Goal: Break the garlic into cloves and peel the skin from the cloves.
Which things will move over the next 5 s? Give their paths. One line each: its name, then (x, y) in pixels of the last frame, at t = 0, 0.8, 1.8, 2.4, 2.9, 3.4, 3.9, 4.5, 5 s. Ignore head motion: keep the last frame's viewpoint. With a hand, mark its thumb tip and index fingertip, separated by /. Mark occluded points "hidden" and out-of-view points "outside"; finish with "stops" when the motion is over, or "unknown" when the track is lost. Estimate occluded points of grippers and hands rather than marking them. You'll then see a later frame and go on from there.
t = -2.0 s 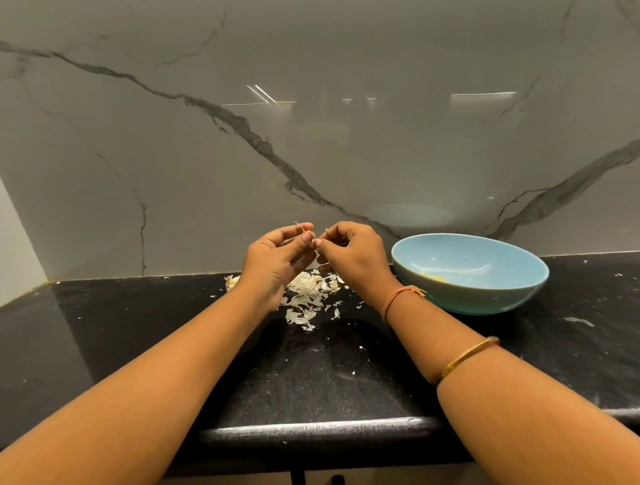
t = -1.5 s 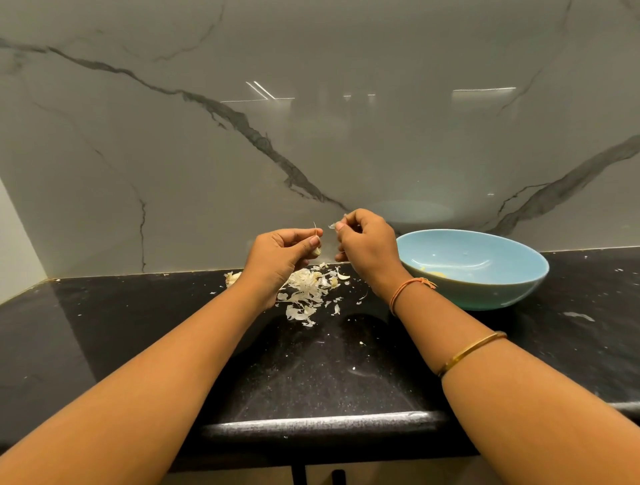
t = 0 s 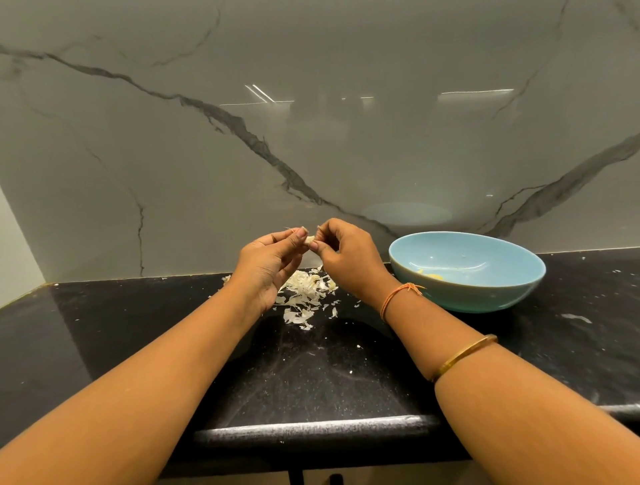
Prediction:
left hand: (305, 232)/(303, 230) (295, 231)/(296, 227) (303, 236)/(299, 229) (306, 234)/(304, 227) (307, 244)/(297, 220) (300, 241)/(294, 226) (302, 239)/(302, 225) (301, 238)/(298, 226) (299, 220)/(307, 235)
right hand: (310, 241)/(314, 245) (306, 236)/(317, 246) (311, 237)/(309, 241) (319, 232)/(316, 240) (322, 229)/(321, 235) (313, 254)/(316, 248) (307, 236)/(306, 248) (305, 232)/(316, 243) (306, 230)/(305, 245)

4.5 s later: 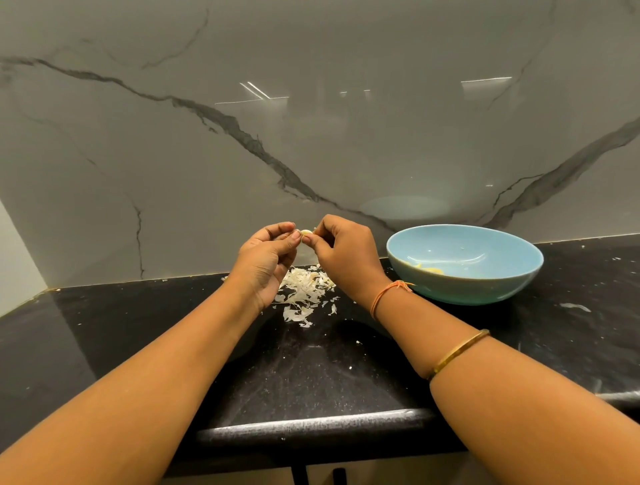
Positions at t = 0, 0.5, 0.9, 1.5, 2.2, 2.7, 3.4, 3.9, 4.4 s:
garlic clove: (305, 233) (300, 230) (306, 231) (296, 234) (310, 231) (297, 234) (314, 220) (310, 225) (298, 228)
left hand: (298, 236)/(294, 224) (295, 218)/(304, 233) (297, 215)/(306, 234) (290, 214)/(294, 240) (304, 216)/(317, 234) (289, 214)/(294, 240) (280, 215)/(287, 238) (296, 218)/(305, 231) (291, 222)/(294, 228)
right hand: (302, 230)/(313, 241) (303, 228)/(302, 243) (308, 228)/(312, 243) (298, 236)/(309, 244) (312, 224)/(323, 244) (298, 226)/(303, 247) (311, 224)/(311, 230) (307, 235)/(310, 235) (312, 230)/(302, 231)

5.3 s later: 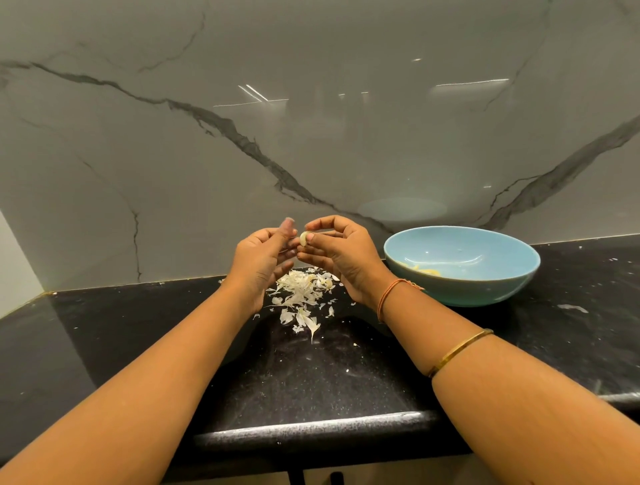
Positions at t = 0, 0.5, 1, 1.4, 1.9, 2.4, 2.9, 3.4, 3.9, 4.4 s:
left hand: (292, 222)/(298, 231) (285, 231)/(292, 229) (310, 235)/(305, 230) (312, 243)/(306, 236) (302, 235)/(300, 231) (302, 235)/(298, 229) (295, 234)/(298, 233) (305, 238)/(305, 233) (302, 239)/(304, 235) (279, 247)/(298, 242)
right hand: (303, 238)/(304, 230) (301, 246)/(297, 233) (311, 230)/(306, 232) (313, 230)/(305, 226) (317, 226)/(315, 229) (307, 232)/(310, 237) (314, 239)/(316, 238) (311, 238)/(311, 239) (306, 238)/(307, 240) (381, 204)/(373, 201)

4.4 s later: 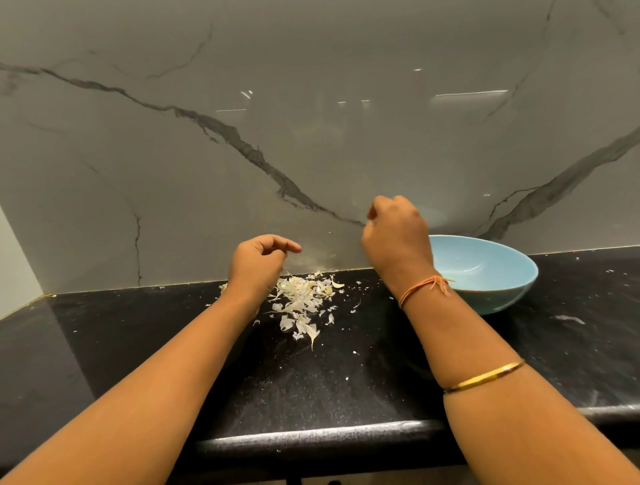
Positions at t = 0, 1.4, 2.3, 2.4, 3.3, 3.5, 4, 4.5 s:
garlic clove: hidden hidden hidden (301, 285) (305, 254) (308, 251) (304, 245) (308, 245)
left hand: (280, 253)/(299, 248) (289, 293)/(293, 288) (256, 258)/(271, 254) (263, 261)/(276, 256) (305, 249)/(306, 246) (307, 247)/(308, 248) (303, 248)/(301, 244) (304, 245)/(305, 238)
right hand: (382, 212)/(374, 210) (329, 279)/(316, 281) (319, 283)/(302, 289) (317, 273)/(299, 278) (300, 263)/(309, 248) (301, 263)/(313, 246) (311, 254)/(304, 256) (311, 241)/(308, 244)

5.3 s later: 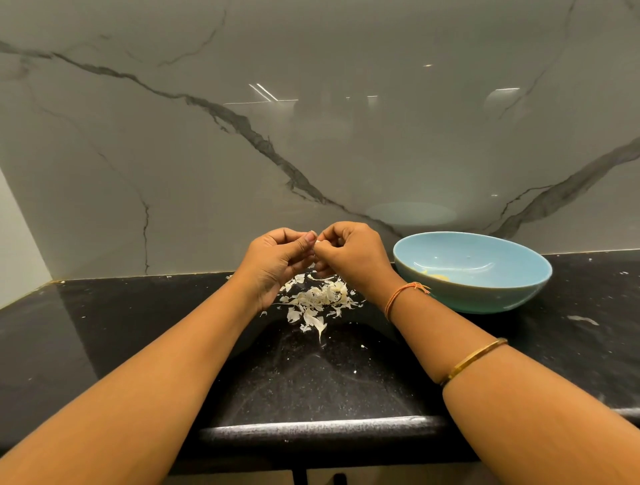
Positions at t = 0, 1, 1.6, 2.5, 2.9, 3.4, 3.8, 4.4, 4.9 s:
right hand: (316, 243)/(317, 250) (319, 242)/(320, 261) (322, 246)/(320, 260) (326, 242)/(315, 257) (318, 249)/(318, 265) (325, 247)/(317, 261) (320, 236)/(315, 255) (317, 250)/(317, 250) (313, 247)/(318, 247)

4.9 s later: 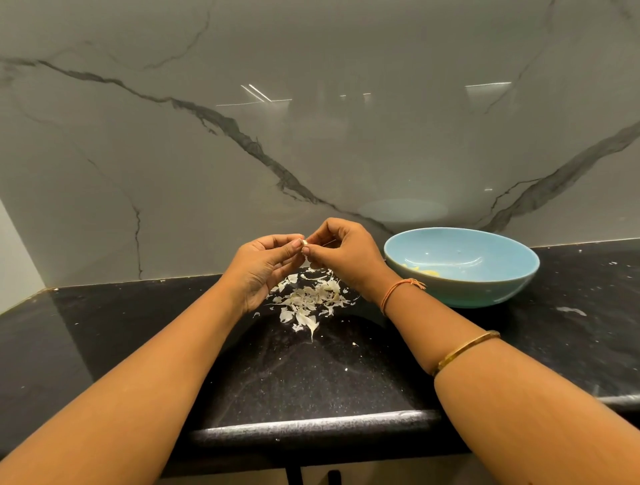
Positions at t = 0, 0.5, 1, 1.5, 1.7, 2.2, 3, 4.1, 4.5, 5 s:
garlic clove: (304, 244) (302, 241) (302, 241) (300, 244) (299, 244) (307, 237) (310, 232) (306, 238) (307, 240) (313, 239)
left hand: (300, 244)/(304, 239) (295, 238)/(303, 240) (285, 220)/(302, 242) (294, 227)/(296, 257) (291, 230)/(299, 253) (292, 235)/(300, 231) (309, 240)/(308, 237) (309, 246)/(305, 234) (306, 250)/(300, 248) (297, 239)/(292, 239)
right hand: (304, 247)/(309, 247) (304, 247)/(311, 244) (307, 243)/(311, 240) (300, 244)/(301, 246) (296, 251)/(304, 249) (310, 239)/(304, 236) (313, 234)/(306, 228) (310, 239)/(305, 233) (310, 241)/(301, 236) (317, 237)/(317, 232)

